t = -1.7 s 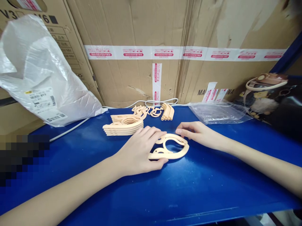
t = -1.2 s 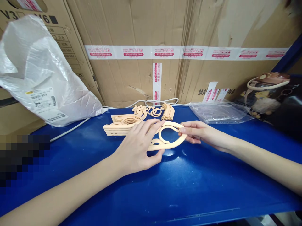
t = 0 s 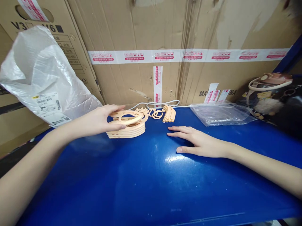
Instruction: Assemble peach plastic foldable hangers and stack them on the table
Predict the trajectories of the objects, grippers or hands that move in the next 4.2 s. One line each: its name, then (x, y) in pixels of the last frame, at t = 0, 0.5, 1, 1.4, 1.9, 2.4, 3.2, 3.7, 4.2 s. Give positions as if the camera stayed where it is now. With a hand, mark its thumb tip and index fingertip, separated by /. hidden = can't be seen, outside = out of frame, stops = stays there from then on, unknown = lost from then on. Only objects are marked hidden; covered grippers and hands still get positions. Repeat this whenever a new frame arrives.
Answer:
left hand: (128, 122)/(126, 106) (131, 126)/(129, 109) (131, 126)/(129, 108) (130, 128)/(129, 109) (130, 127)/(130, 109) (130, 128)/(131, 110) (117, 120)/(118, 118) (117, 119)/(118, 117) (116, 119)/(117, 116)

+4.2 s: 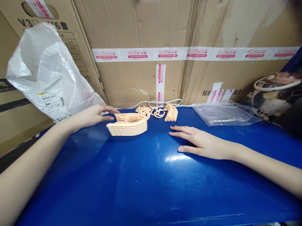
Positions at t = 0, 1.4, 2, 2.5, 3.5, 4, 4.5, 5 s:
pair of curved peach hanger arms: (175, 113) (175, 113) (175, 113) (173, 112) (177, 113) (179, 114) stops
left hand: (118, 117)/(119, 114) (124, 123)/(117, 120) (164, 152)/(164, 135) stops
right hand: (180, 151)/(169, 134) (179, 151)/(169, 134) (176, 136)/(171, 131) (166, 109)/(174, 108) (172, 108)/(181, 109) (177, 110)/(180, 109) (178, 109)/(180, 107) (178, 108)/(180, 106)

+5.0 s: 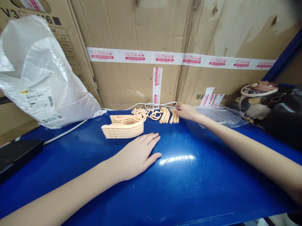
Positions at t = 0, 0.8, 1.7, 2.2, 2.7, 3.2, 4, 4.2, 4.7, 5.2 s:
pair of curved peach hanger arms: (176, 116) (177, 116) (181, 118) (185, 153) (173, 155) (171, 153) (165, 149) (163, 149) (167, 149) (168, 148)
left hand: (161, 155)/(161, 138) (176, 128)/(167, 120) (179, 126)/(169, 117) (174, 148)/(174, 142) (162, 155)/(162, 153) (159, 155)/(161, 155) (153, 152)/(156, 147) (153, 153)/(153, 148) (157, 154)/(161, 149) (158, 152)/(158, 147)
right hand: (174, 111)/(176, 109) (174, 111)/(176, 108) (178, 117)/(180, 112) (180, 152)/(183, 145) (164, 116)/(161, 116) (163, 114)/(162, 115) (167, 115)/(164, 113) (175, 153)/(166, 137) (178, 158)/(178, 150) (169, 127)/(170, 125)

